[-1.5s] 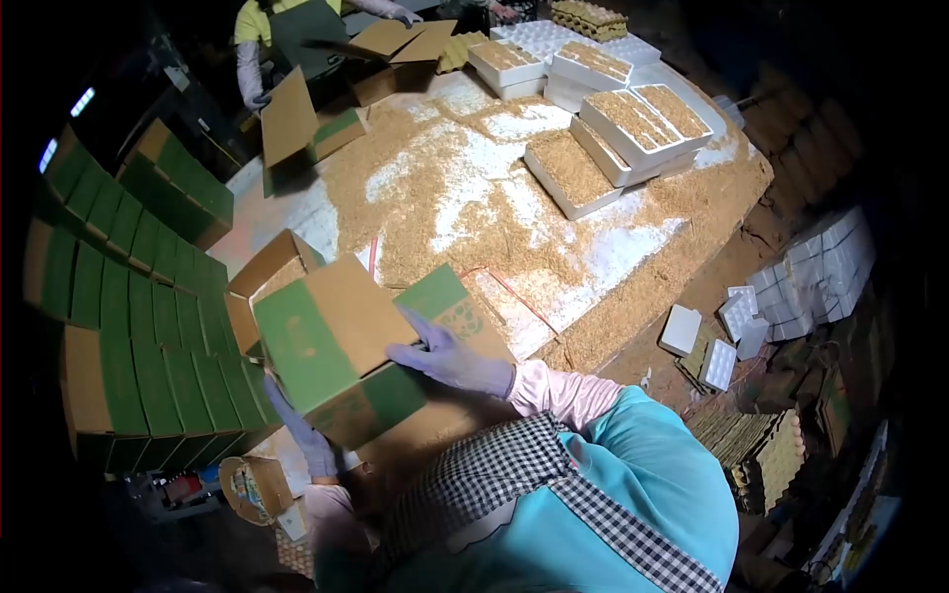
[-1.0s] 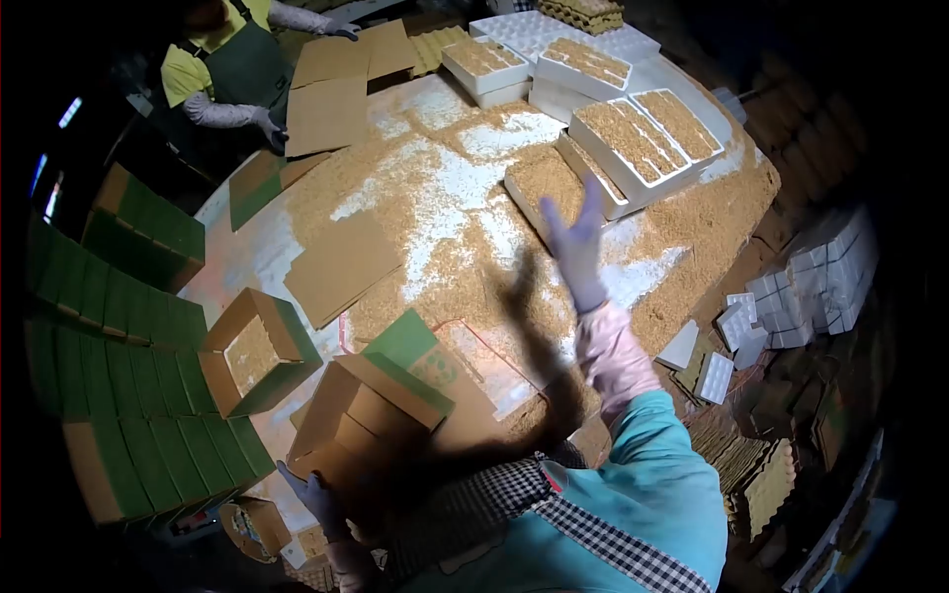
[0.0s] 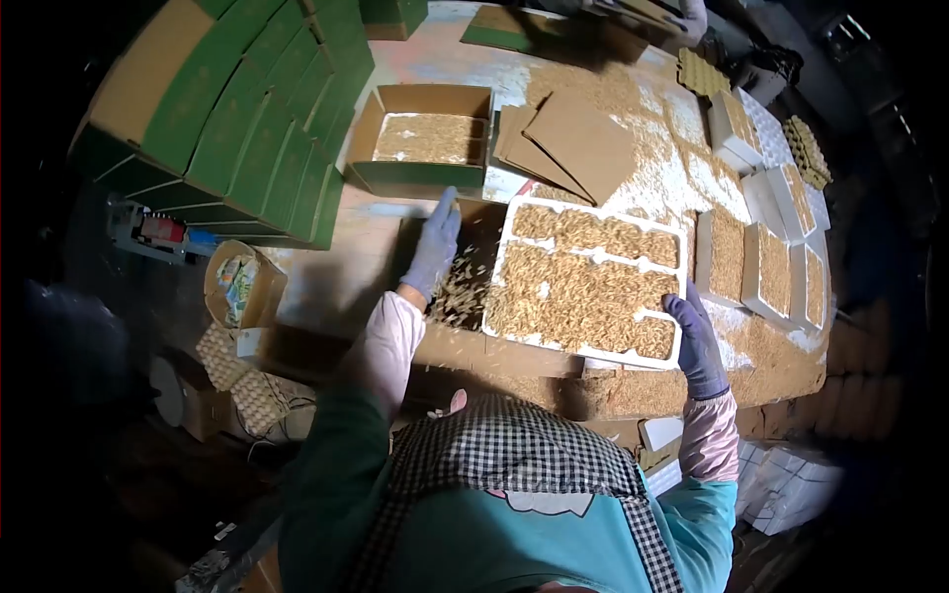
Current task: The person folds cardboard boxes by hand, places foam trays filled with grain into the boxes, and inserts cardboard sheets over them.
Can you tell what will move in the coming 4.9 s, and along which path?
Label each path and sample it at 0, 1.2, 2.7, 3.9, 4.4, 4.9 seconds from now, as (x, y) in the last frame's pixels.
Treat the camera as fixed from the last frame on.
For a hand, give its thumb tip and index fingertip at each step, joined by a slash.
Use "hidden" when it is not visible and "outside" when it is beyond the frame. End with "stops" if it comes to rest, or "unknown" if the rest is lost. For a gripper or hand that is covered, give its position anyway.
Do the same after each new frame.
green and brown cardboard box: (482, 274) (512, 250) (511, 249) (522, 280) (590, 196) (442, 118)
white foam tray of grain: (587, 282) (513, 267) (513, 267) hidden hidden hidden
brown cardboard sheet: hidden hidden (529, 154) (523, 276) (581, 189) (423, 111)
left hand: (457, 218)/(455, 193) (459, 225)/(453, 201) (453, 164)/(448, 147) (494, 290)/(464, 253) (380, 162)/(331, 141) (394, 191)/(389, 171)
right hand: (670, 301)/(671, 269) (584, 197)/(597, 169) (547, 154)/(572, 148) (571, 280)/(597, 238) (638, 228)/(623, 223) (488, 119)/(486, 121)

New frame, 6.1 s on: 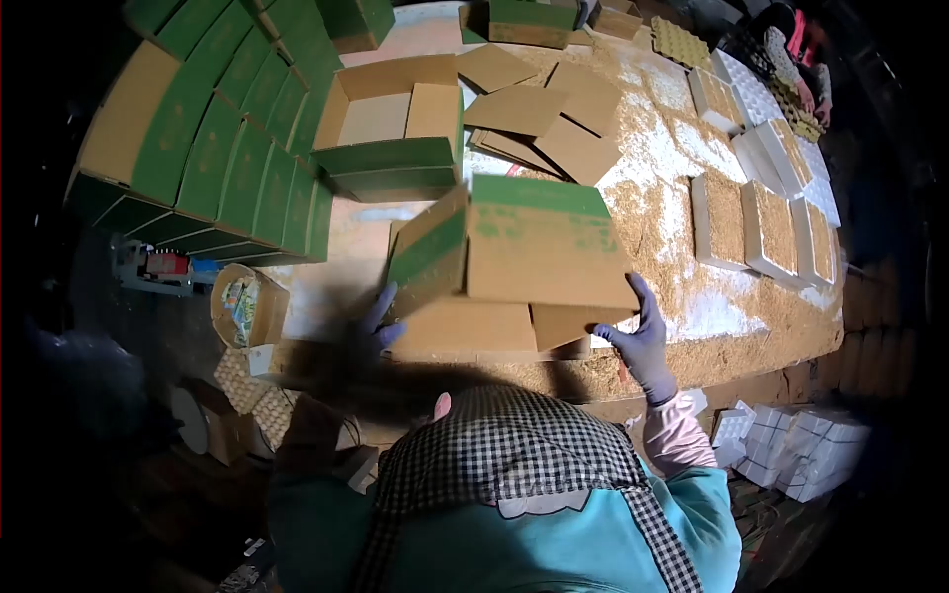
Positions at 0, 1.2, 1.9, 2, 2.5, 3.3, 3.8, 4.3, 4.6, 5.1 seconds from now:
green and brown cardboard box: (512, 259) (490, 258) (516, 267) (500, 270) (503, 267) (518, 273) stops
white foam tray of grain: (771, 230) (771, 230) (771, 230) (769, 230) (719, 230) (526, 265) (511, 275) (511, 275) (511, 275) hidden
brown cardboard sheet: (516, 110) (516, 110) (516, 110) (516, 110) (516, 110) (516, 110) (516, 110) (584, 104) (607, 125) (509, 274)
small brown carton of leaflets: (248, 307) (248, 307) (248, 307) (248, 307) (248, 307) (248, 307) (248, 307) (325, 302) (318, 300) (318, 300)
left hand: (402, 327)/(390, 288) (450, 269)/(442, 209) (442, 275)/(428, 248) (424, 274)/(406, 247) (441, 252)/(429, 222) (379, 254)/(354, 231) (326, 309)/(313, 296) (331, 281)/(331, 284) (386, 261)/(376, 256) (481, 304)/(486, 285)
right hand: (597, 328)/(630, 275) (570, 296)/(579, 280) (778, 238)/(776, 266) (780, 251)/(759, 260) (765, 262)/(743, 249) (576, 254)/(578, 243) (523, 145)/(519, 110) (635, 146)/(633, 137) (649, 251)/(644, 210) (572, 308)/(547, 296)

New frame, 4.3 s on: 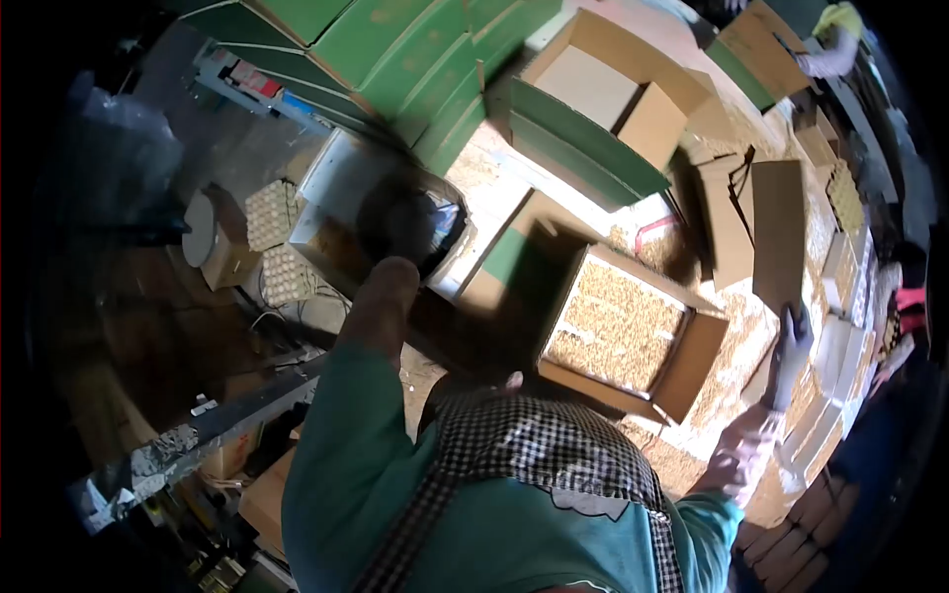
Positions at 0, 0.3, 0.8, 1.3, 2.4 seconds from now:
green and brown cardboard box: (630, 335) (630, 335) (630, 335) (619, 326) (611, 59)
brown cardboard sheet: (777, 234) (794, 294) (621, 331) hidden hidden
left hand: (435, 206)/(432, 207) (540, 266)/(530, 252) (584, 347)/(601, 334) (590, 326)/(580, 281) (483, 311)/(500, 284)
right hand: (788, 310)/(791, 297) (740, 410)/(767, 388) (647, 394)/(637, 371) (653, 349)/(698, 323) (663, 349)/(709, 322)

